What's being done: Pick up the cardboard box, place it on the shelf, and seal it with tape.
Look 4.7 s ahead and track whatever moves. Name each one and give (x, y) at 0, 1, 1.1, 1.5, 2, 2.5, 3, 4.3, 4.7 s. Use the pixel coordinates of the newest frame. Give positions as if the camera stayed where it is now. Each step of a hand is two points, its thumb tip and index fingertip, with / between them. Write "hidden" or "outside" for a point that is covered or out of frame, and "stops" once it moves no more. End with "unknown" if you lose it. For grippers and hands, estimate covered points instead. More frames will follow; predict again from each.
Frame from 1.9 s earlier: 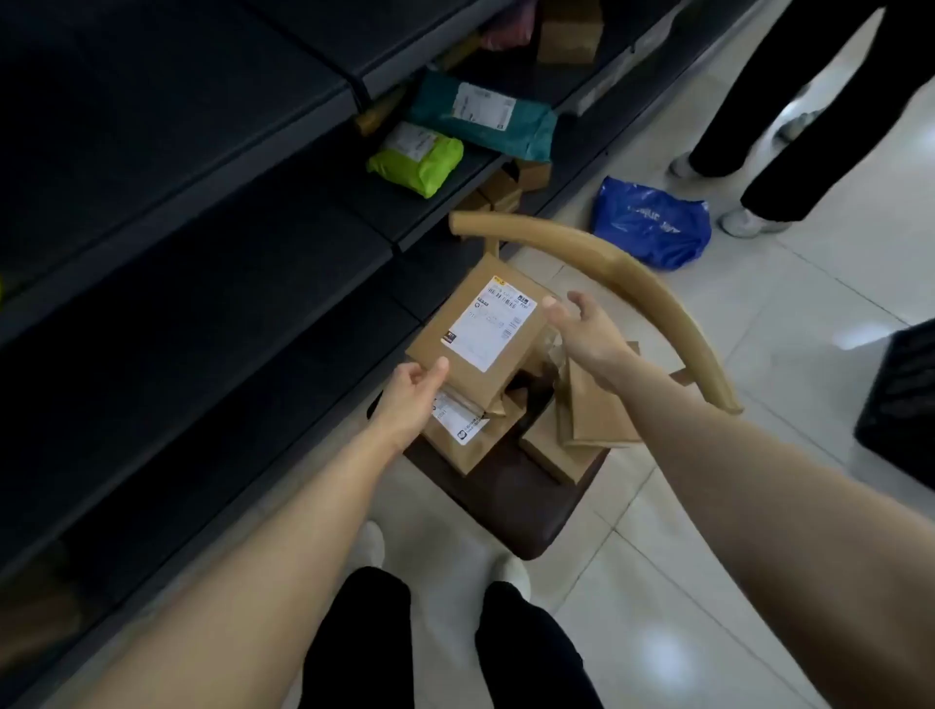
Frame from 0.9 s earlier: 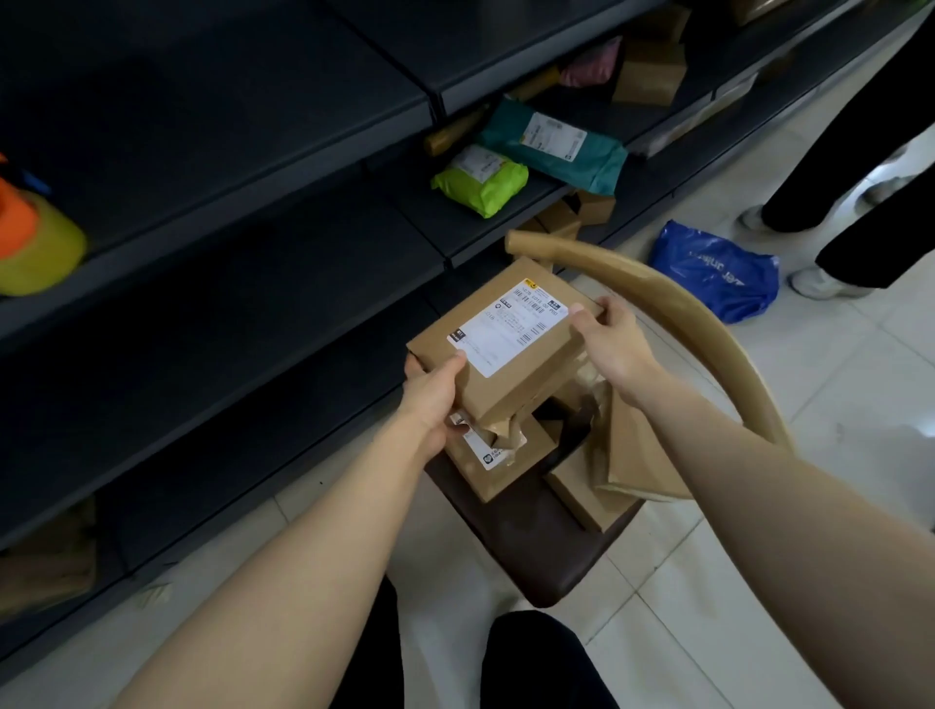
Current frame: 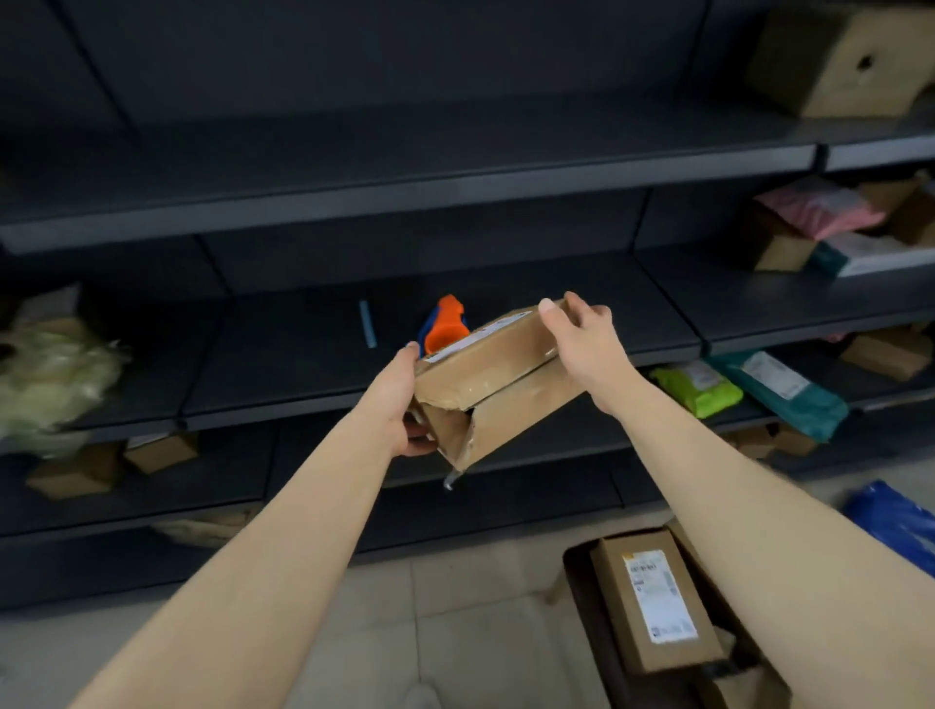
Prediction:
cardboard box with white label: (494, 383) (294, 329) (297, 326) (291, 318) (268, 319) (261, 309) (276, 304) (279, 300) (289, 299)
left hand: (424, 346)/(437, 378) (219, 332)/(252, 343) (225, 331)/(255, 337) (255, 328)/(261, 329) (264, 343)/(235, 311) (267, 336)/(273, 338) (321, 330)/(304, 344) (332, 332)/(316, 306) (343, 332)/(321, 307)
right hand: (546, 295)/(569, 287) (351, 284)/(368, 294) (354, 286)/(374, 288) (343, 292)/(374, 280) (346, 307)/(412, 314) (324, 304)/(354, 305) (348, 325)/(354, 315) (344, 338)/(364, 304) (356, 332)/(370, 315)

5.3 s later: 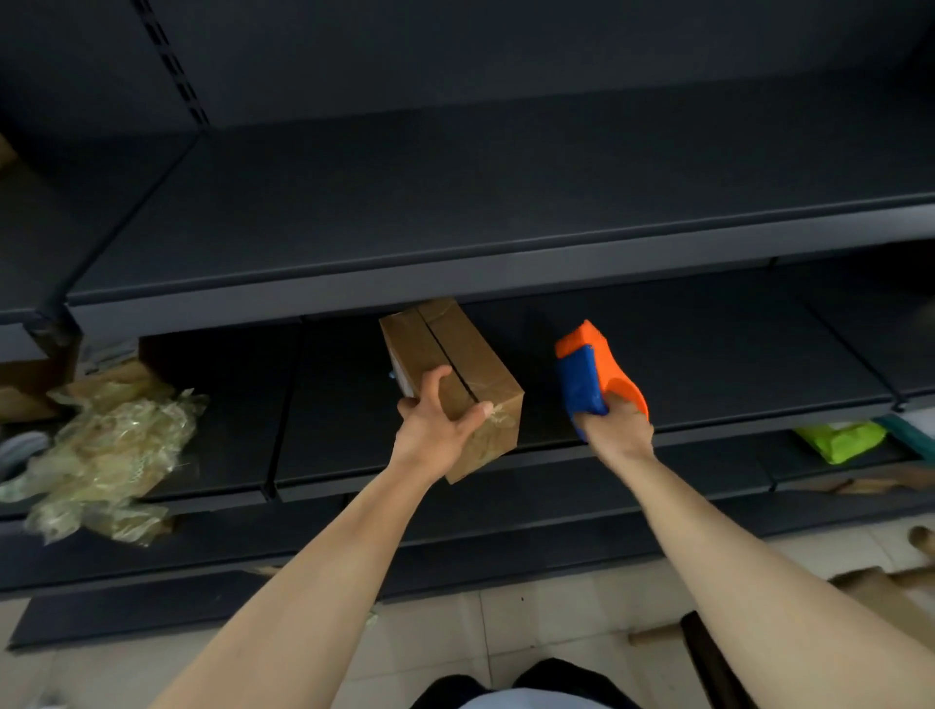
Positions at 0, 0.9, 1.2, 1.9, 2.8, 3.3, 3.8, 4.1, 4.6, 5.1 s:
cardboard box with white label: (454, 383) (413, 413) (413, 413) (413, 413) (434, 389) (426, 381) (424, 389) stops
orange and blue tape dispenser: (596, 379) (538, 449) (524, 446) (562, 500) (531, 499) (528, 485) (547, 535) (511, 487) (533, 508) (572, 481)
left hand: (490, 401)/(451, 364) (496, 377)/(502, 402) (481, 369)/(487, 384) (462, 351)/(460, 353) (461, 357)/(445, 339) (487, 389)/(478, 351) (493, 401)/(474, 346) (498, 417)/(476, 345) (495, 411)/(473, 341) (485, 420)/(479, 346)
right hand: (579, 413)/(587, 416) (575, 519)/(577, 507) (556, 504)/(544, 500) (575, 505)/(587, 533) (538, 489)/(557, 529) (530, 476)/(544, 514) (550, 530)/(586, 582) (510, 462)/(524, 498) (535, 468)/(556, 496) (589, 470)/(579, 494)

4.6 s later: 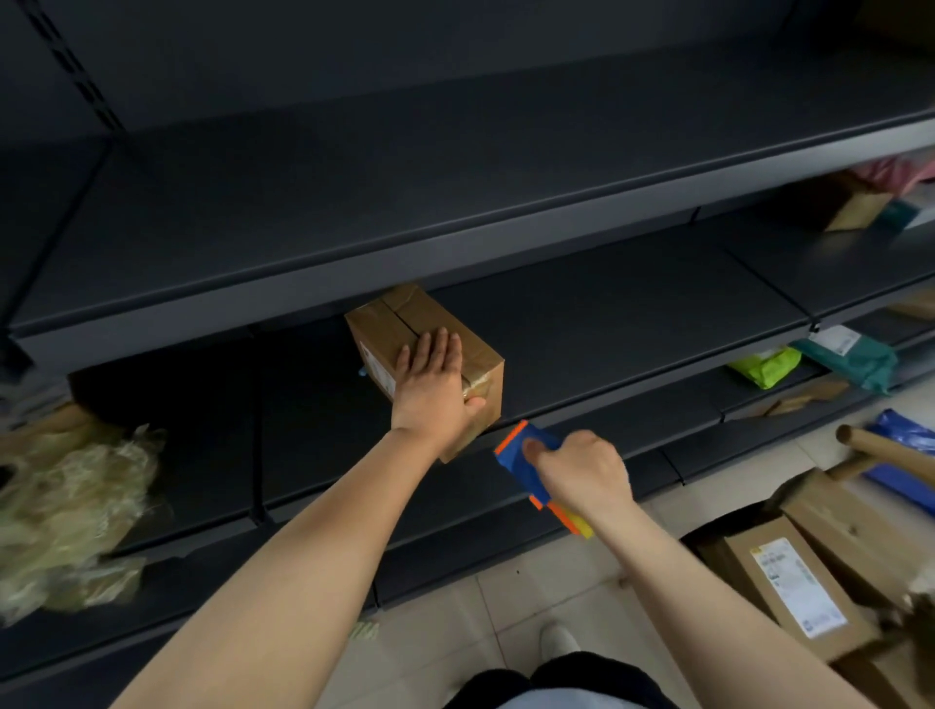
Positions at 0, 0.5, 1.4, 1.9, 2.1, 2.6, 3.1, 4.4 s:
cardboard box with white label: (427, 368) (427, 371) (420, 366) (420, 366) (420, 366) (423, 365) (426, 364) (460, 375)
orange and blue tape dispenser: (538, 471) (573, 436) (550, 442) (573, 434) (569, 434) (496, 377) (511, 379) (549, 356)
left hand: (483, 387)/(449, 323) (475, 397)/(456, 327) (497, 375)/(503, 388) (377, 311)/(389, 324) (374, 295)/(398, 324) unknown
right hand: (533, 432)/(555, 455) (587, 422)/(581, 446) (579, 447)/(564, 449) (598, 426)/(588, 441) (577, 427)/(590, 449) (500, 361)/(549, 400) (511, 352)/(546, 392) (539, 332)/(554, 355)

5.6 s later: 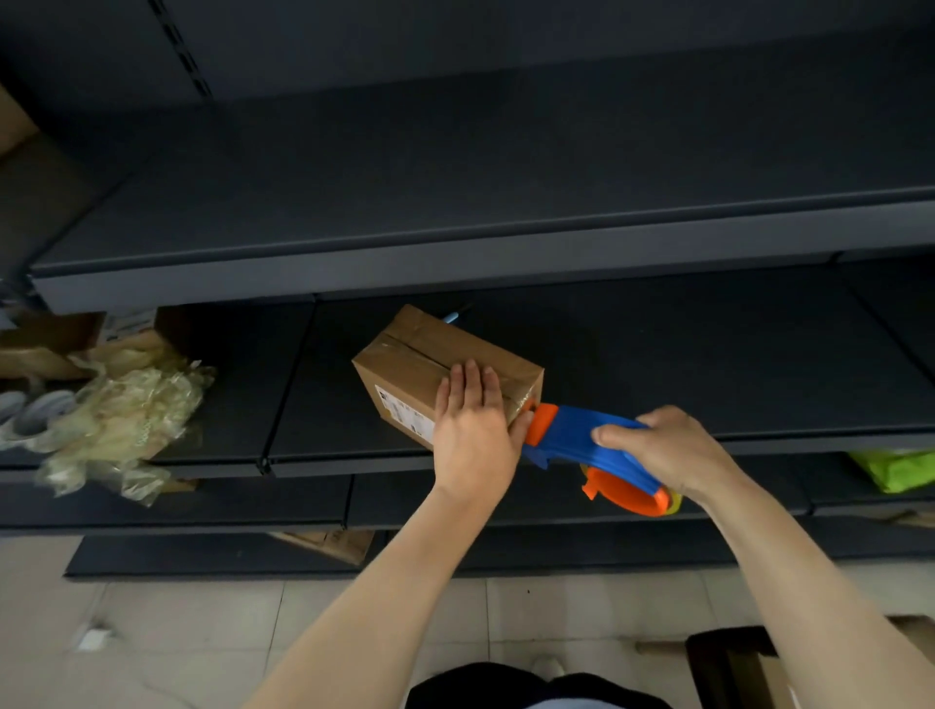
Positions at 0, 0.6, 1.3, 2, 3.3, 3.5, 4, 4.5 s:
cardboard box with white label: (446, 383) (456, 388) (508, 406) (518, 384) (458, 423) (463, 423) (460, 417) (463, 409)
orange and blue tape dispenser: (603, 455) (605, 450) (613, 391) (647, 473) (503, 395) (489, 387) (491, 367) (554, 380)
left hand: (528, 404)/(482, 359) (513, 366)/(479, 336) (499, 311)/(479, 338) (502, 292)/(471, 305) (406, 359)/(408, 378) (403, 352)/(402, 378) (407, 343)/(395, 375) (409, 341)/(396, 370)
right hand: (590, 429)/(620, 457) (602, 429)/(630, 473) (608, 353)/(626, 393) (657, 447)/(659, 479) (485, 371)/(526, 380) (466, 359)/(503, 367) (468, 339)/(503, 354) (535, 348)/(569, 369)

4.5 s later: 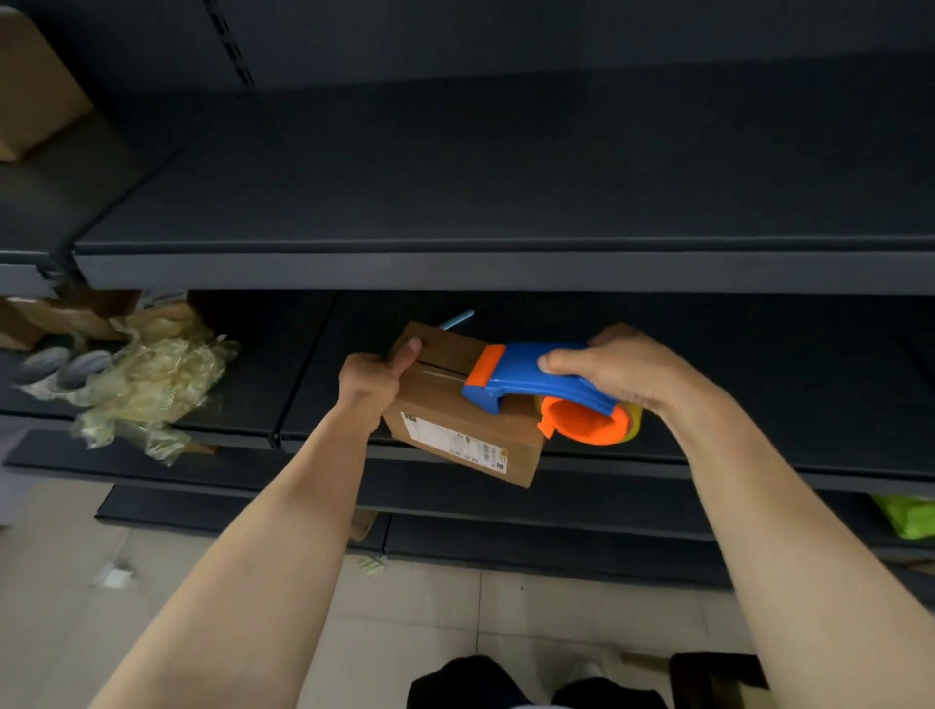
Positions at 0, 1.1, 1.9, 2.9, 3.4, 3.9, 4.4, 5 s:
cardboard box with white label: (465, 408) (469, 401) (475, 403) (499, 397) (462, 407) (473, 379) (484, 376) (515, 419)
orange and blue tape dispenser: (552, 390) (634, 421) (660, 444) (630, 391) (537, 378) (669, 416) (598, 408) (595, 399)
left hand: (418, 336)/(404, 363) (555, 388)/(479, 353) (563, 394)/(478, 353) (480, 335)/(474, 356) (443, 315)/(411, 340) (463, 293)/(416, 306) (541, 348)/(440, 305) (475, 350)/(465, 370)
right hand: (536, 357)/(569, 381) (616, 393)/(650, 409) (655, 427)/(680, 450) (616, 355)/(647, 379) (532, 345)/(564, 368) (663, 383)/(686, 420) (590, 377)/(611, 403) (586, 368)/(609, 389)

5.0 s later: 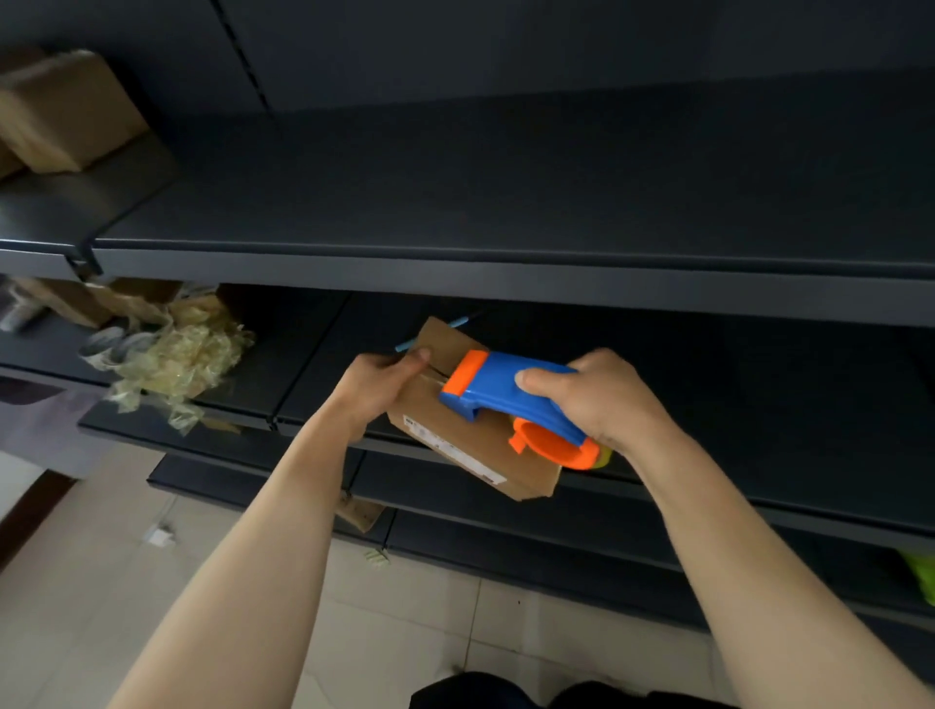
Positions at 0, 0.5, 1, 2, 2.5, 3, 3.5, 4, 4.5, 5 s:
orange and blue tape dispenser: (526, 405) (505, 394) (683, 470) (652, 407) (659, 402) stops
left hand: (429, 351)/(423, 370) (430, 349)/(408, 381) (440, 340)/(414, 369) (530, 396)/(461, 348) (502, 375)/(462, 350) (444, 359)/(403, 360) (432, 346)/(416, 366) (419, 340)/(411, 367) (418, 336)/(401, 362) (386, 316)/(401, 351)
right hand: (515, 374)/(545, 397) (491, 364)/(527, 378) (671, 441)/(702, 479) (628, 407)/(655, 437) (512, 382)/(566, 398) (524, 395)/(541, 403) (548, 380)/(544, 402) (538, 381)/(550, 395) (566, 391)/(572, 386) (533, 376)/(553, 350)

